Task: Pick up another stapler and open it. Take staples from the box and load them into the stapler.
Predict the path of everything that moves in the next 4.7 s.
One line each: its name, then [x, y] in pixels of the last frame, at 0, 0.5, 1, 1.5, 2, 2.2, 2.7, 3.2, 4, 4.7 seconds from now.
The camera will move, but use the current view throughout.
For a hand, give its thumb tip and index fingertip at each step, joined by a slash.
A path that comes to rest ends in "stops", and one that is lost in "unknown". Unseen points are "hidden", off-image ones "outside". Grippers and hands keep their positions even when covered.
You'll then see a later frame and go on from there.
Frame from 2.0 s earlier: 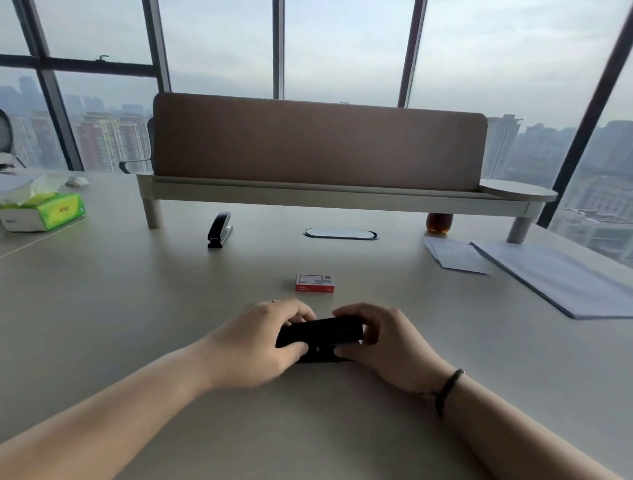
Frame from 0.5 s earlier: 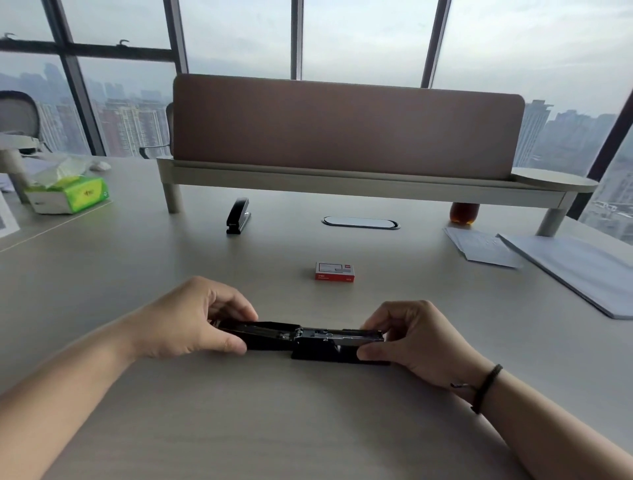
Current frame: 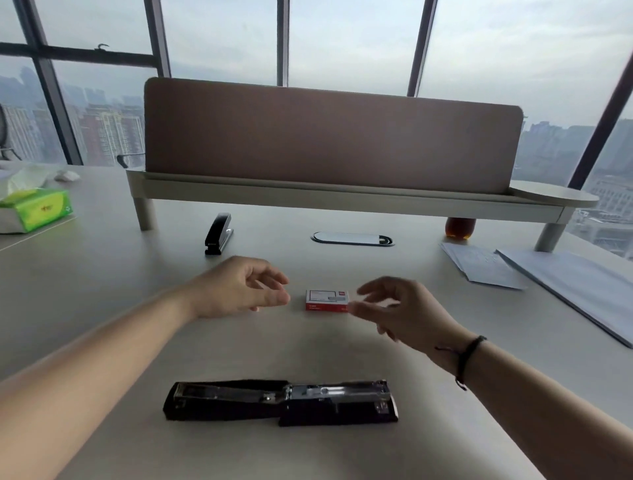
red and white staple box: [327, 300] [326, 304] [325, 307] [325, 307] [324, 308] [323, 308] [325, 308] [326, 309] stops
small strip of staples: hidden hidden hidden hidden hidden [293, 282] [296, 281] [302, 285] [302, 269] [366, 345]
left hand: [293, 305]/[288, 289] [311, 319]/[314, 280] [302, 317]/[306, 294] [291, 302]/[293, 300] [297, 302]/[296, 304] [290, 285]/[290, 289] [289, 285]/[289, 287] [295, 289]/[295, 291] [297, 269]/[301, 274] [363, 336]/[365, 347]
right hand: [345, 307]/[356, 295] [321, 311]/[325, 292] [326, 317]/[329, 296] [328, 318]/[332, 299] [328, 317]/[331, 299] [328, 317]/[331, 298] [327, 317]/[330, 298] [323, 321]/[326, 301] [325, 305]/[331, 282] [363, 361]/[367, 349]

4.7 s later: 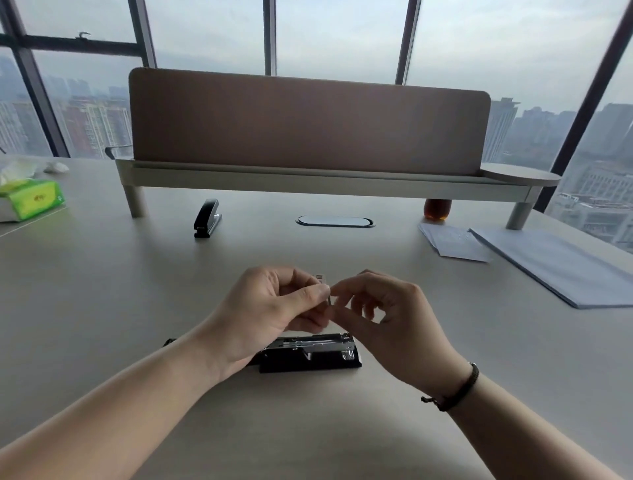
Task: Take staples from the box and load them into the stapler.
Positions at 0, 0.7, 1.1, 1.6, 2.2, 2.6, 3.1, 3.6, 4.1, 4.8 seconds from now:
black stapler: [277, 353] [277, 353] [277, 353] [294, 352] [294, 355] [292, 353] [293, 353] [293, 354] [271, 354] [272, 351]
small strip of staples: [329, 299] [323, 302] [328, 311] [341, 339] [345, 341] hidden hidden hidden hidden hidden
left hand: [327, 291]/[329, 302] [319, 296]/[327, 307] [319, 297]/[322, 312] [320, 347]/[324, 334] [321, 350]/[325, 336] [322, 349]/[325, 336] [322, 348]/[325, 336] [321, 350]/[326, 337] [261, 382]/[274, 338] [238, 344]/[241, 319]
right hand: [328, 313]/[330, 302] [323, 312]/[323, 298] [325, 320]/[332, 315] [341, 341]/[342, 338] [343, 347]/[344, 345] [352, 354]/[347, 334] [346, 361]/[334, 351] [347, 356]/[346, 352] [344, 358]/[350, 341] [331, 362]/[340, 352]

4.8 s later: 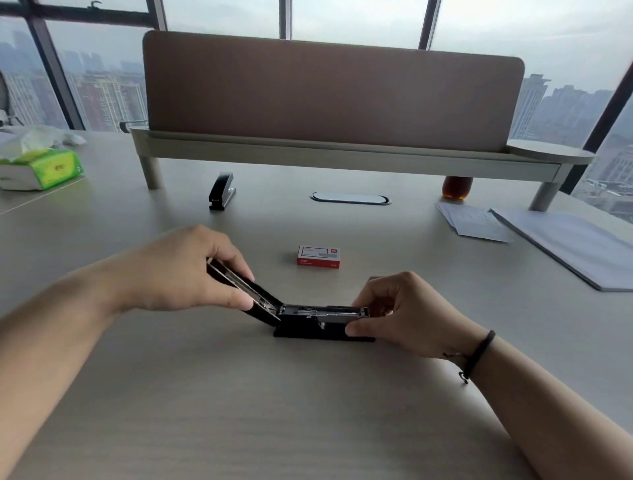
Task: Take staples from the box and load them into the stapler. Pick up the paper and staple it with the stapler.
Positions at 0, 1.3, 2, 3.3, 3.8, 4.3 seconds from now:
black stapler: [287, 318] [330, 317] [329, 322] stops
small white paper with staples: [475, 222] [475, 222] [475, 222] [492, 213] [493, 203] [421, 313]
left hand: [255, 308]/[257, 285] [330, 317]/[328, 296] [332, 284]/[333, 279] [469, 223]/[461, 225] [452, 215]/[449, 220] [374, 276]/[356, 291]
right hand: [345, 331]/[354, 321] [360, 291]/[353, 304] [375, 264]/[352, 291] [485, 231]/[479, 235] [508, 195]/[517, 192] [431, 308]/[413, 298]

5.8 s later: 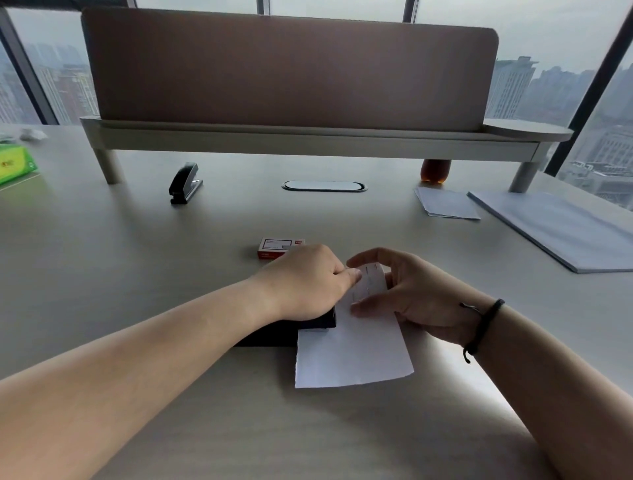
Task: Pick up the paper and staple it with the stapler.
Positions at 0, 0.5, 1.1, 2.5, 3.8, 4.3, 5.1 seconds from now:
black stapler: [287, 331] [289, 339] [290, 340] hidden [238, 337] stops
small white paper with staples: [353, 332] [355, 329] [355, 332] [286, 257] hidden hidden [292, 245]
left hand: [361, 267]/[316, 284] [351, 261]/[326, 288] [354, 265]/[337, 280] [267, 277]/[277, 268] unknown
right hand: [359, 318]/[349, 272] [352, 298]/[348, 264] [345, 322]/[337, 274] [301, 283]/[332, 182] unknown

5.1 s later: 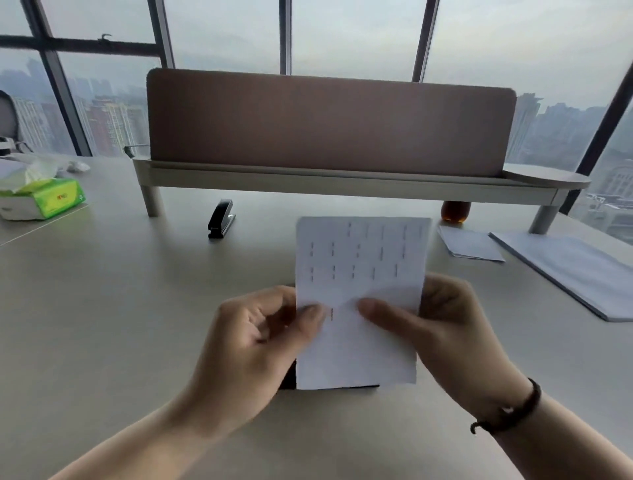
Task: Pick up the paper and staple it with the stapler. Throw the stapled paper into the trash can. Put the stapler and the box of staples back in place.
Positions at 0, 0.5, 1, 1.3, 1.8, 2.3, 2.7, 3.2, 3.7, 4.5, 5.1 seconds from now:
black stapler: [290, 379] [290, 379] [290, 379] [290, 379] [290, 379] [290, 379] [290, 379] [290, 379] [327, 357] [162, 266] [200, 218]
small white paper with staples: [359, 300] [456, 372] outside outside outside outside outside outside hidden hidden hidden
left hand: [326, 312]/[332, 314] [413, 357]/[423, 369] outside outside outside outside outside outside [313, 363]/[317, 317] [145, 279]/[137, 270] [198, 224]/[189, 218]
right hand: [367, 308]/[356, 290] [514, 380]/[487, 359] unknown

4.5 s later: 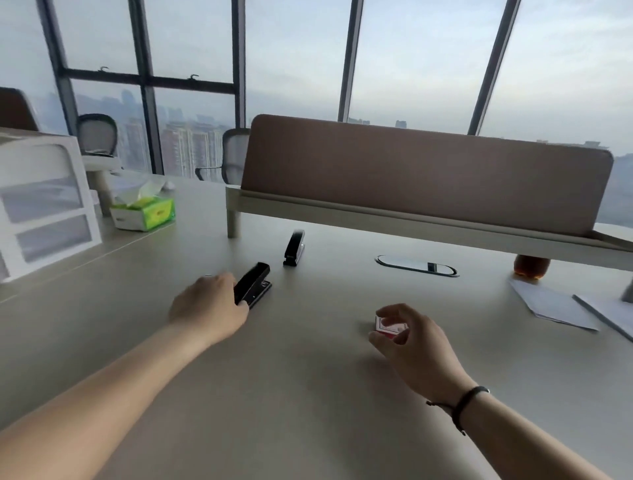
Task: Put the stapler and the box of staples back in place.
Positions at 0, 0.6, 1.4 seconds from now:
black stapler: [248, 288] [277, 245] [280, 242]
left hand: [240, 301]/[232, 291] [277, 251]/[268, 245] [342, 276]/[334, 276]
right hand: [371, 334]/[376, 316] [368, 327]/[373, 315] [359, 278]/[353, 282]

